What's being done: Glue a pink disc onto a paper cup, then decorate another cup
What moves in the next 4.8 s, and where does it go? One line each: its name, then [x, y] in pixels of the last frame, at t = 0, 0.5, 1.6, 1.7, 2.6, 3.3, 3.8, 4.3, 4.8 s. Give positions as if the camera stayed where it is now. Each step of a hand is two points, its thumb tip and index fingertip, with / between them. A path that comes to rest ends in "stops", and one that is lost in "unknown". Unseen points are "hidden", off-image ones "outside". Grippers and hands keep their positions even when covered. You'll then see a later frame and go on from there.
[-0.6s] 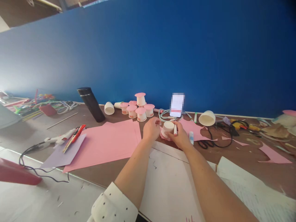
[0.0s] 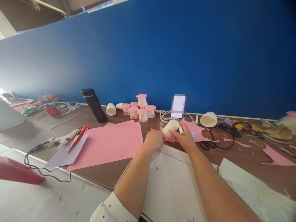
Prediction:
white paper cup: [171, 129] [180, 124] [181, 127] [182, 128] [183, 128] [182, 128] [184, 129] [185, 128] [179, 129]
white pen: [181, 129] hidden hidden hidden hidden hidden hidden hidden [191, 129]
left hand: [160, 140]/[163, 141] [163, 133]/[167, 132] [177, 130]/[177, 132] [181, 135]/[182, 135] [187, 140]/[184, 141] [182, 139]/[180, 143] [184, 139]/[183, 143] [168, 128]/[170, 131] [164, 140]/[166, 139]
right hand: [171, 130]/[176, 122] [186, 123]/[185, 120] [188, 123]/[184, 121] [188, 122]/[185, 122] [190, 123]/[185, 123] [190, 122]/[186, 121] [191, 123]/[188, 123] [191, 122]/[192, 122] [178, 126]/[186, 119]

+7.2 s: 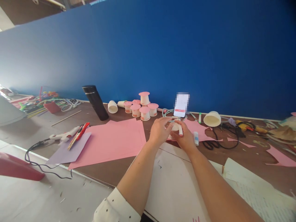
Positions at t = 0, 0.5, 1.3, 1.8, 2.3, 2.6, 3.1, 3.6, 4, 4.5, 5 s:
white pen: [180, 129] [180, 129] [198, 131] [181, 137] [180, 137] [181, 138] [183, 136] [187, 136] [189, 135] [191, 133] [191, 131]
left hand: [172, 124]/[173, 119] [176, 130]/[177, 129] [173, 127]/[177, 126] stops
right hand: [170, 131]/[175, 121] [174, 132]/[175, 121] [189, 129]/[185, 129] [175, 139]/[173, 137] [175, 139]/[174, 137] [176, 139]/[175, 138] [179, 138]/[177, 138] [181, 137]/[180, 138] [182, 136]/[182, 137] [184, 135]/[184, 138] [185, 133]/[186, 139]

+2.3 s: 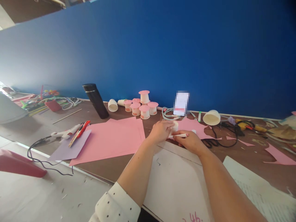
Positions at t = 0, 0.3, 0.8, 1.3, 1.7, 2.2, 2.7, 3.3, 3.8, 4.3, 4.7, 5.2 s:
white pen: [179, 136] [180, 136] [182, 135] [186, 134] [188, 133] [190, 132] [190, 130] [190, 126] [188, 124] [186, 123] stops
left hand: [171, 127]/[177, 125] [171, 127]/[176, 125] [171, 127]/[177, 125] [171, 127]/[177, 126] [171, 127]/[177, 126] [171, 127]/[176, 125] [171, 127]/[177, 125] [171, 127]/[177, 125] [172, 127]/[177, 125] [170, 127]/[177, 124] [165, 131]/[176, 124] [165, 131]/[176, 124]
right hand: [174, 137]/[173, 136] [175, 137]/[174, 136] [178, 137]/[176, 136] [180, 135]/[179, 137] [181, 134]/[181, 136] [183, 133]/[183, 136] [184, 131]/[185, 138] [184, 129]/[184, 135] [183, 127]/[183, 132] [181, 126]/[180, 130] [180, 124]/[179, 128] [180, 124]/[180, 127]

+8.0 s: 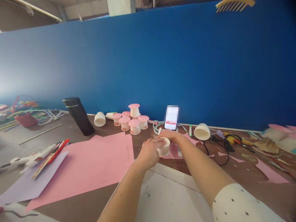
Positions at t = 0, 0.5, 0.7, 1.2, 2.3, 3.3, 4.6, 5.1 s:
white pen: [160, 131] [157, 132] [161, 130] [189, 130] [164, 155] [163, 156] [178, 154] [194, 144]
left hand: [155, 150]/[167, 142] [155, 150]/[167, 142] [155, 151]/[167, 142] [155, 150]/[167, 142] [157, 152]/[166, 142] [161, 152]/[166, 142] [161, 151]/[167, 143] [157, 150]/[168, 143]
right hand: [156, 139]/[159, 139] [156, 140]/[157, 139] [158, 134]/[160, 135] [184, 127]/[180, 127] [162, 155]/[157, 154] [160, 156]/[159, 157] [175, 156]/[171, 156] [185, 142]/[181, 139]

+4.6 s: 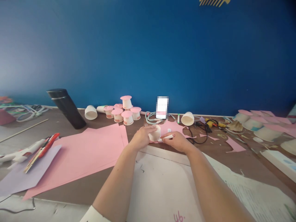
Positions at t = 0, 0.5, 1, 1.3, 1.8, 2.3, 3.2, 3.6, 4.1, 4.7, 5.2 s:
white paper cup: [155, 133] [155, 133] [155, 133] [156, 131] [171, 122] [174, 120] [181, 121] [175, 121] [169, 121] [164, 125] [164, 125]
white pen: [167, 138] [180, 128] [164, 128] [164, 128] [182, 124] [181, 128] [183, 130] [181, 129] [178, 120] stops
left hand: [152, 136]/[158, 129] [149, 136]/[158, 129] [148, 135]/[158, 127] [144, 130]/[149, 120] [145, 127]/[147, 123] [129, 123]/[130, 119] [138, 135]/[139, 133] [137, 134]/[136, 131] [150, 130]/[153, 128] [160, 127]/[160, 129] [159, 127]/[159, 130]
right hand: [165, 139]/[161, 140] [173, 127]/[170, 125] [155, 135]/[160, 123] [155, 131]/[160, 122] [177, 121]/[178, 117] [183, 121]/[182, 119] [183, 122]/[180, 119] [182, 121]/[179, 119] [175, 123]/[176, 121] [168, 126]/[169, 122] [168, 126]/[168, 120]

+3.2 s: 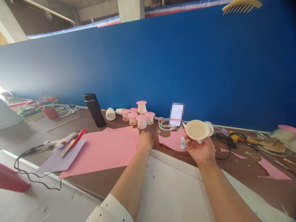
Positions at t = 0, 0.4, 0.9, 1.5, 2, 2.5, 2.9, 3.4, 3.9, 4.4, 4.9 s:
white paper cup: [197, 131] [191, 130] [184, 129] [178, 132] [178, 132] [157, 126] [151, 127] stops
white pen: [199, 141] [197, 140] [194, 129] [193, 128] [193, 128] [188, 131] [185, 131] [184, 131] [183, 132] [185, 132] [187, 133]
left hand: [150, 139]/[151, 137] [149, 139]/[149, 135] [163, 136]/[166, 135] [174, 134]/[173, 137] [173, 134]/[173, 138] [156, 130]/[157, 131] [153, 134]/[152, 131] [153, 135]/[150, 132] [150, 133]/[146, 130] [150, 139]/[148, 135] [153, 138]/[150, 138]
right hand: [200, 132]/[197, 129] [199, 131]/[195, 128] [190, 133]/[192, 130] [183, 134]/[184, 130] [182, 135]/[183, 128] [183, 134]/[184, 127] [181, 135]/[182, 129] [180, 135]/[181, 129] [180, 136]/[180, 129] [182, 135]/[182, 129] [182, 135]/[183, 129]

